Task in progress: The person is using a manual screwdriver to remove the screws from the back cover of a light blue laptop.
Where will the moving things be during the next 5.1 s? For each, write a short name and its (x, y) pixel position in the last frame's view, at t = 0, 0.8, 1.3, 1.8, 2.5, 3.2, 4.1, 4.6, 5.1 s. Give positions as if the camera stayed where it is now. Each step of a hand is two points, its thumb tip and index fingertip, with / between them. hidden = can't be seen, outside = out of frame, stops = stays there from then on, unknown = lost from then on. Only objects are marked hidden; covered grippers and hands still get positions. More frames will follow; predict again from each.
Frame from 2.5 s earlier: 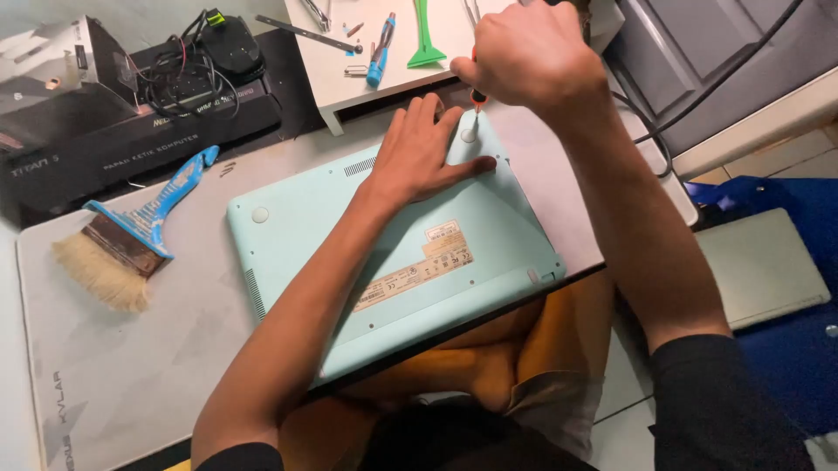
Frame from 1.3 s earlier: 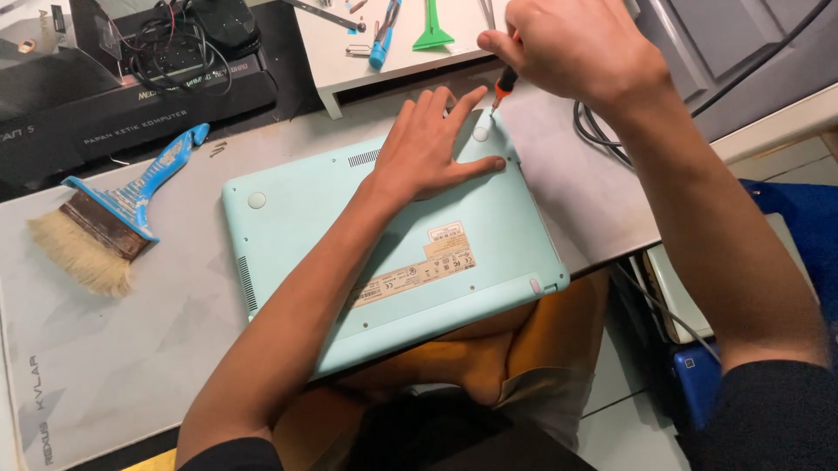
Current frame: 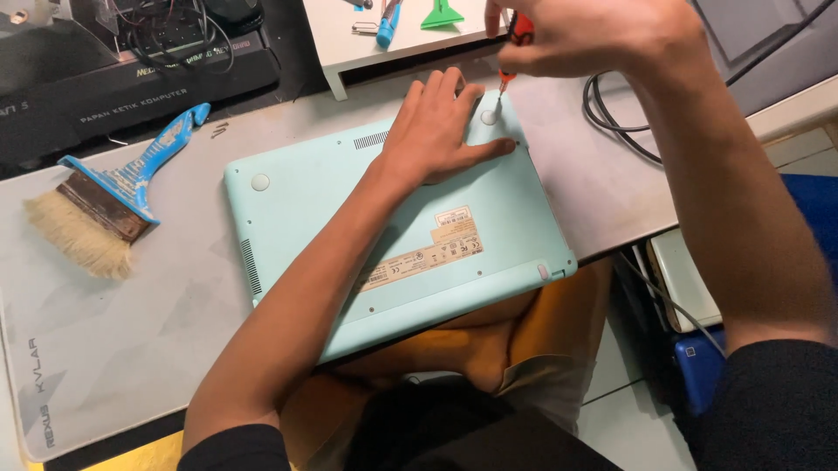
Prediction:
orange and black screwdriver: (515, 50) (525, 47) (517, 50) (516, 53) (517, 42) (520, 49) (522, 44) (493, 28) (464, 13)
left hand: (515, 145)/(475, 107) (517, 144)/(477, 110) (517, 144)/(482, 99) (516, 146)/(476, 112) (513, 137)/(478, 105) (510, 134)/(472, 109) (510, 133)/(476, 104) (500, 109)/(485, 82) (364, 87)/(354, 92)
right hand: (505, 55)/(500, 38) (500, 53)/(524, 25) (499, 50)/(490, 30) (483, 38)/(514, 29) (513, 56)/(513, 29) (500, 25)/(526, 22) (513, 60)/(518, 25) unknown

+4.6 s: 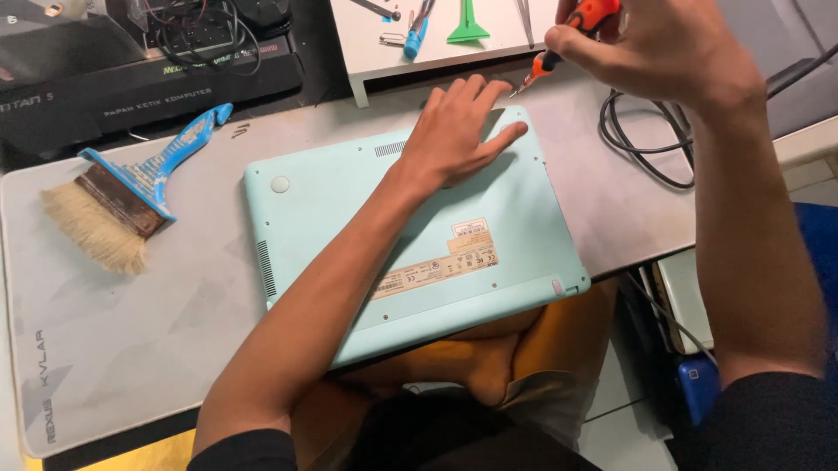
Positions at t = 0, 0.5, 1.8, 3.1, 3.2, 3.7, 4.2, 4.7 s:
orange and black screwdriver: (520, 48) (493, 32) hidden (555, 141) (548, 142) (564, 124) (567, 118) (571, 118)
left hand: (522, 127)/(508, 100) (396, 100)/(384, 104) (430, 204)/(412, 178) (537, 207)/(539, 149) (538, 202)/(536, 152) stops

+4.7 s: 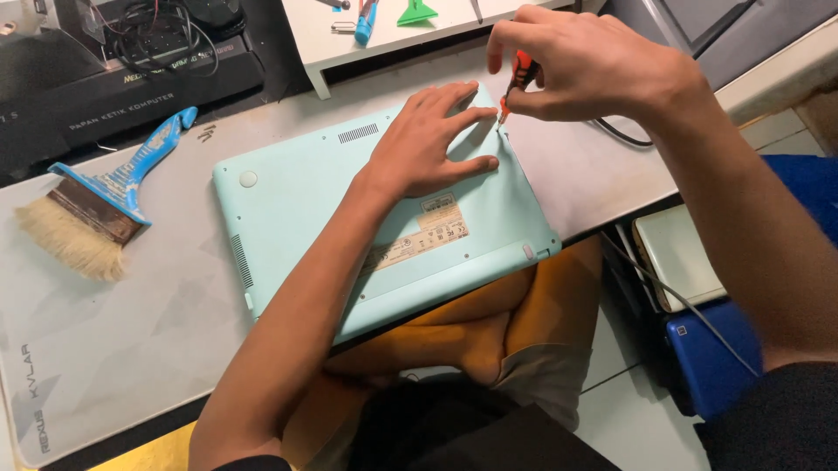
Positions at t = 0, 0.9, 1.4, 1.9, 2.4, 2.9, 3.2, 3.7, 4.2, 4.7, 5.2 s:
orange and black screwdriver: (517, 81) (518, 80) (518, 83) (519, 83) (520, 80) (525, 51) (455, 30) (348, 97) (371, 62) (400, 54) (388, 67)
small metal screw: hidden hidden (498, 129) (498, 129) (498, 129) (473, 102) (366, 92) hidden hidden hidden hidden
left hand: (498, 162)/(495, 117) (497, 162)/(497, 114) (498, 162)/(496, 115) (497, 161)/(496, 116) (498, 162)/(496, 115) (473, 109)/(466, 111) (356, 102)/(346, 106) (210, 132)/(202, 135) (185, 131)/(189, 137) (248, 145)/(258, 155) (215, 157)/(226, 170)
right hand: (498, 95)/(506, 64) (505, 93)/(508, 60) (504, 80)/(513, 55) (498, 87)/(515, 62) (501, 94)/(513, 59) (518, 40)/(534, 18) (445, 16)/(456, 8) (340, 81)/(351, 79) (364, 38)/(377, 38) (403, 19)/(432, 55) (387, 29)/(404, 42)

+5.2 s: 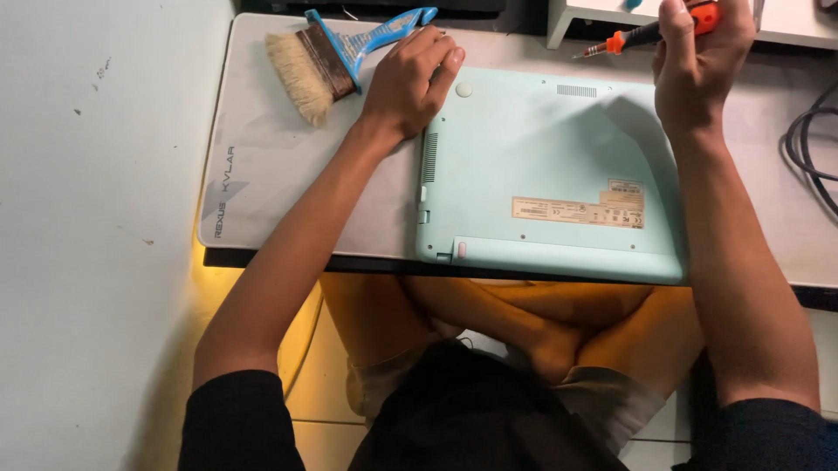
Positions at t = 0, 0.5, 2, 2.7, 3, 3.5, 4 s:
orange and black screwdriver: (647, 34) hidden (786, 239) (791, 222) (784, 217) (802, 224) (795, 216)
left hand: (457, 52)/(449, 70) (477, 77)/(469, 77) (720, 204)/(703, 168) (719, 243)/(731, 238) (713, 235)/(723, 226) (720, 215)/(737, 216) (708, 166)/(721, 157)

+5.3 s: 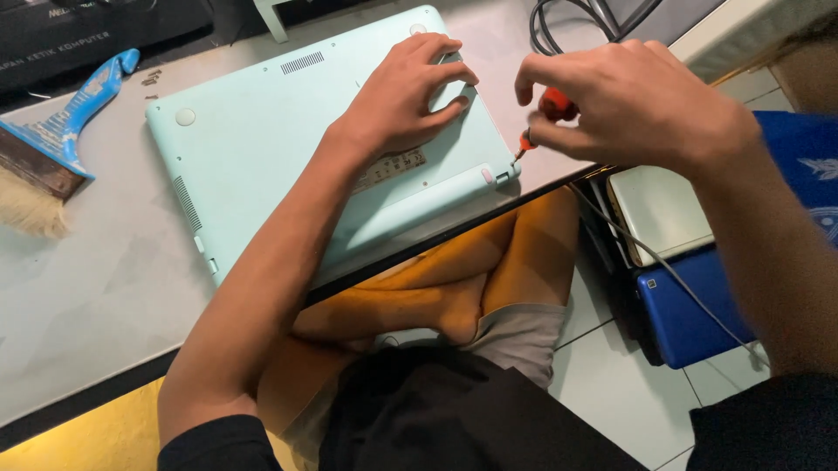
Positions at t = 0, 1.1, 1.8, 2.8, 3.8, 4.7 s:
left hand: (464, 103)/(473, 87) (465, 103)/(472, 87) (486, 139)/(496, 124) (497, 163)/(506, 155) stops
right hand: (526, 125)/(535, 96) (522, 151)/(525, 108) (518, 135)/(533, 100) (552, 126)/(553, 104) (528, 120)/(569, 84) (542, 131)/(536, 95)

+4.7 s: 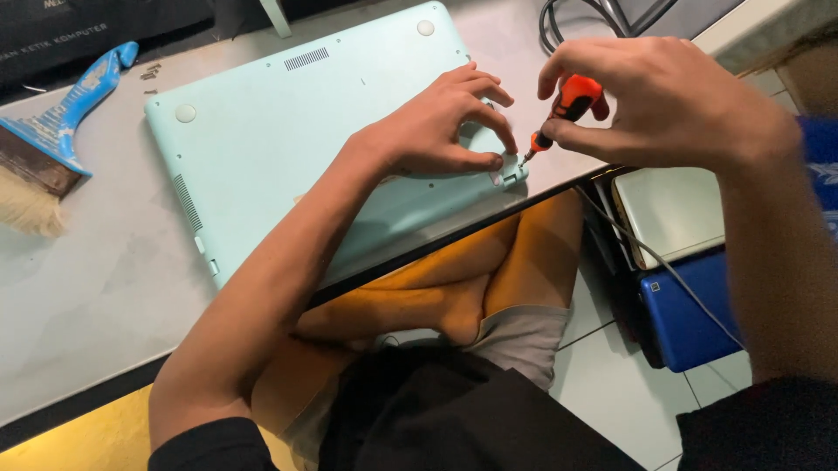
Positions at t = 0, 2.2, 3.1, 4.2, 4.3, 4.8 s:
orange and black screwdriver: (560, 115) (480, 115) (401, 141) (151, 25) (143, 22) (157, 34)
left hand: (505, 166)/(515, 158) (123, 64)/(110, 80) (103, 73)/(139, 99) (103, 89)/(66, 64) (111, 87)/(68, 58) (119, 79)/(117, 65)
right hand: (553, 134)/(547, 97) (484, 92)/(490, 100) (395, 117)/(409, 132) (166, 35)/(156, 14) (154, 30)/(144, 10) (167, 40)/(153, 26)

